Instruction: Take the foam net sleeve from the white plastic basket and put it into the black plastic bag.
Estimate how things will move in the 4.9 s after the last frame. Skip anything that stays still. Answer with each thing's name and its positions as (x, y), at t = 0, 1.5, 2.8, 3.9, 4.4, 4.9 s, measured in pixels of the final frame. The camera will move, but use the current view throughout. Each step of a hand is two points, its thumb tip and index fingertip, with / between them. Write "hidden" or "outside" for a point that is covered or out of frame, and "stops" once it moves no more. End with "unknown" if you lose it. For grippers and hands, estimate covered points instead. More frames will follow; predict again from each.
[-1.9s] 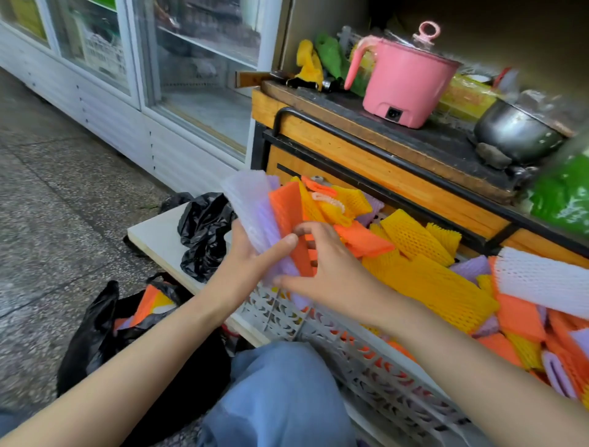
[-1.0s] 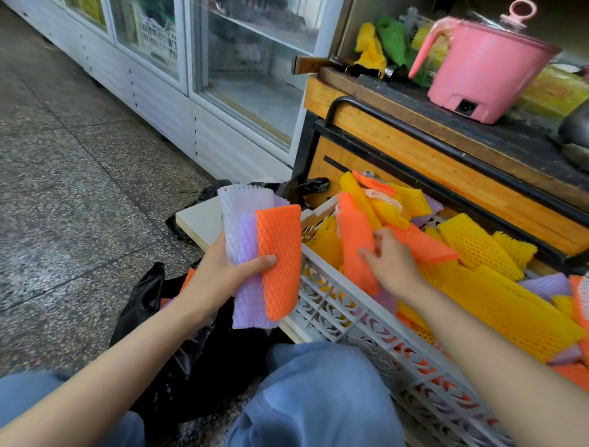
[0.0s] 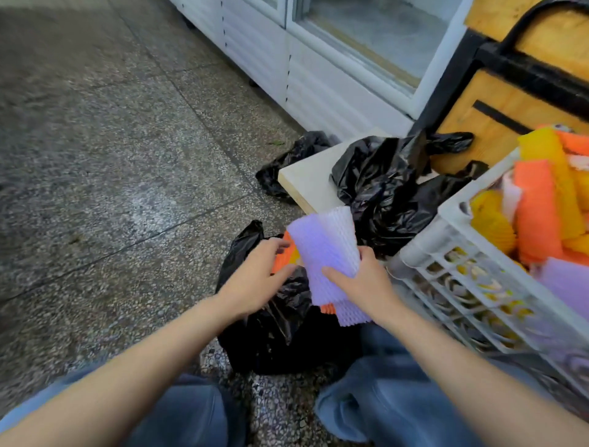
black plastic bag: (281, 318) (256, 329) (259, 333) (314, 322) stops
bunch of white, purple and orange foam sleeves: (328, 260) (253, 316) (240, 344) hidden hidden hidden
bunch of purple, orange and yellow foam sleeves: (563, 290) (563, 290) (563, 290) (563, 290) (563, 290) outside
left hand: (287, 265)/(284, 245) (201, 302)/(195, 306) (223, 276)/(228, 274) (341, 305)/(331, 293) outside outside/(583, 236)
right hand: (322, 269)/(348, 248) (273, 332)/(287, 297) (288, 293)/(295, 290) (475, 315)/(469, 285) outside outside

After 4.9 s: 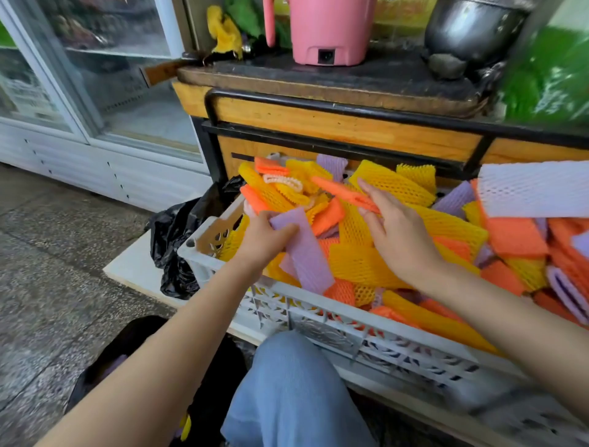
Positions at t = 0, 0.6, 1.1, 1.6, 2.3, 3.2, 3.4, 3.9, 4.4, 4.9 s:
black plastic bag: (152, 378) (152, 378) (152, 378) (152, 378) (152, 378) (152, 378) (152, 378) (152, 378) (126, 414) (107, 409)
bunch of purple, orange and yellow foam sleeves: (304, 249) (318, 235) (315, 233) (323, 244) (324, 240) (112, 285) (72, 313) (20, 364) (133, 358) (139, 349)
orange foam net sleeve: (345, 194) (321, 224) (318, 228) hidden hidden hidden hidden hidden hidden hidden
yellow foam net sleeve: (366, 265) (384, 260) (400, 255) (331, 248) (327, 239) (138, 279) (76, 325) (34, 359) hidden hidden
bunch of orange, yellow and purple foam sleeves: hidden hidden (443, 238) (443, 238) (429, 227) (111, 219) (49, 296) outside hidden hidden
left hand: (294, 224)/(284, 220) (320, 223)/(306, 213) (313, 225)/(300, 216) (329, 218)/(308, 214) (325, 235)/(308, 216) (129, 294)/(139, 259) (85, 312)/(79, 289) (17, 355)/(60, 346) (121, 422)/(108, 410) (55, 399)/(61, 394)
right hand: (358, 208)/(357, 179) (368, 241)/(360, 206) (406, 246)/(412, 221) (327, 242)/(331, 217) (435, 232)/(448, 197) (192, 207)/(215, 182) (136, 276)/(155, 255) (26, 396)/(68, 319) (140, 369)/(154, 328) (147, 361)/(159, 322)

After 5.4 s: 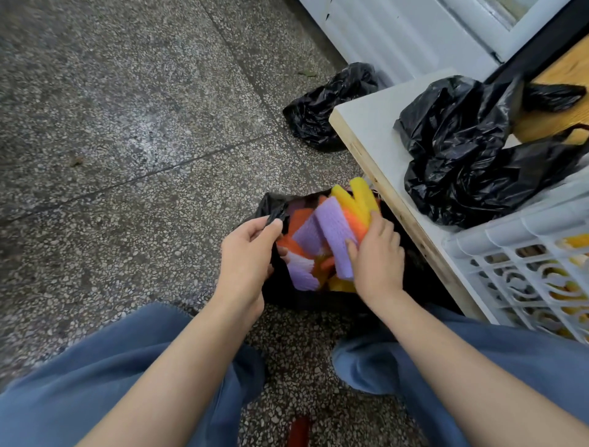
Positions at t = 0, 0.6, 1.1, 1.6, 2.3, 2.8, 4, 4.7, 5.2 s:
black plastic bag: (318, 263) (323, 255) (350, 281) stops
bunch of purple, orange and yellow foam sleeves: (343, 226) (310, 269) (320, 284) stops
left hand: (278, 221)/(282, 224) (271, 220)/(276, 217) (305, 253)/(296, 234) outside outside outside outside outside outside
right hand: (348, 240)/(374, 211) (316, 280)/(317, 263) (481, 275)/(460, 255) outside outside outside outside outside outside

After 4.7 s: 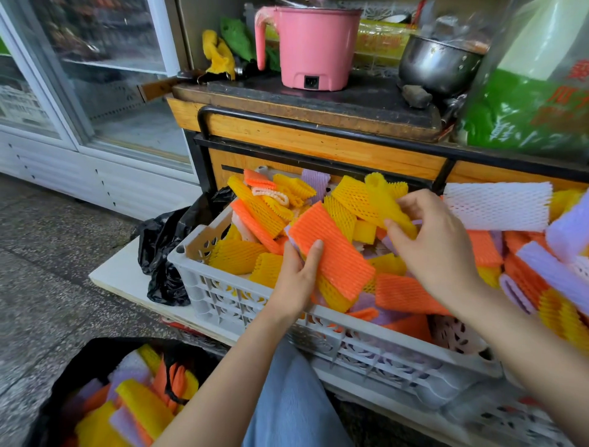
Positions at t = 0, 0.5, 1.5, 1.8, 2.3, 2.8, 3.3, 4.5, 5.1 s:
black plastic bag: (120, 394) (120, 394) (120, 394) (120, 394) (120, 394) (120, 394) (120, 394) (77, 409) (92, 418)
bunch of yellow, orange and purple foam sleeves: (324, 253) (325, 253) (323, 249) (322, 247) (327, 245) (176, 260) (76, 368) (97, 358) (76, 378)
orange foam net sleeve: (331, 250) (308, 242) (304, 238) (304, 237) (304, 234) (131, 260) hidden hidden hidden
yellow foam net sleeve: (390, 207) (341, 253) (338, 247) (338, 247) (342, 245) (163, 258) hidden hidden hidden
orange foam net sleeves: hidden hidden (404, 229) (418, 302) (395, 237) (193, 244) (90, 339) hidden hidden
left hand: (323, 242)/(319, 233) (333, 253)/(311, 228) (328, 251)/(304, 223) (329, 253)/(306, 227) (332, 249)/(308, 227) (180, 268)/(166, 251) (75, 358)/(83, 345) (17, 404)/(17, 398) (25, 404)/(27, 394)
right hand: (380, 222)/(387, 207) (366, 266)/(358, 245) (420, 213)/(422, 199) (398, 287)/(399, 255) (386, 240)/(407, 216) (155, 312)/(181, 226) (44, 427)/(90, 328) (107, 372)/(114, 336) (99, 388)/(93, 363)

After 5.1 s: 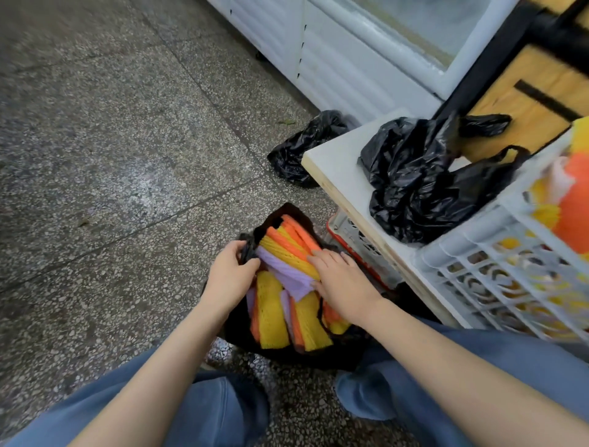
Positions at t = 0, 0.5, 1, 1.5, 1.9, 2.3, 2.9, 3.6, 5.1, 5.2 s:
bunch of yellow, orange and purple foam sleeves: (289, 253) (321, 263) stops
left hand: (262, 259)/(258, 247) (327, 282)/(316, 271) outside outside outside outside outside outside outside outside
right hand: (309, 276)/(304, 248) (512, 311)/(491, 290) outside outside outside outside outside outside outside outside

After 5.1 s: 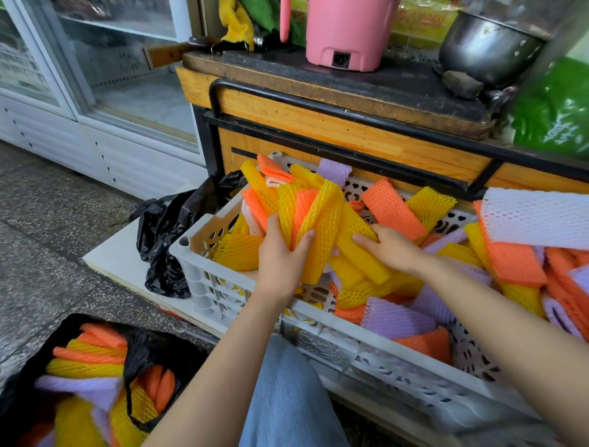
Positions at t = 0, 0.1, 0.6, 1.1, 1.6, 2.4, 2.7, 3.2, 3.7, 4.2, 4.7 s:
black plastic bag: (101, 384) (101, 384) (101, 384) (101, 384) (101, 384) (101, 384) (63, 440) (87, 425) (126, 427) (138, 424) (138, 424)
bunch of yellow and orange foam sleeves: (308, 226) (310, 226) (305, 224) (267, 273) (128, 320) (28, 359) (33, 360) (123, 440) (158, 437) (134, 440) (134, 440)
orange foam net sleeve: (303, 214) (304, 213) (294, 210) (190, 257) (80, 308) outside outside hidden hidden hidden hidden
yellow foam net sleeve: (361, 244) (358, 258) (395, 206) (292, 280) (135, 312) (24, 356) (32, 356) hidden hidden hidden hidden
left hand: (311, 225)/(292, 211) (312, 226)/(293, 211) (305, 218)/(284, 203) (253, 267)/(247, 246) (86, 329)/(94, 315) (23, 355)/outside (26, 357)/outside (147, 432)/(140, 386) (165, 436)/(172, 402) (134, 374)/(145, 349) (283, 236)/(289, 213)
right hand: (348, 239)/(353, 239) (339, 257)/(347, 239) (393, 211)/(403, 193) (284, 279)/(274, 247) (125, 303)/(143, 283) (134, 429)/(138, 401) (122, 390)/(129, 398) (149, 382)/(149, 395) (184, 380)/(194, 387) (208, 334)/(197, 314) (350, 264)/(352, 216)

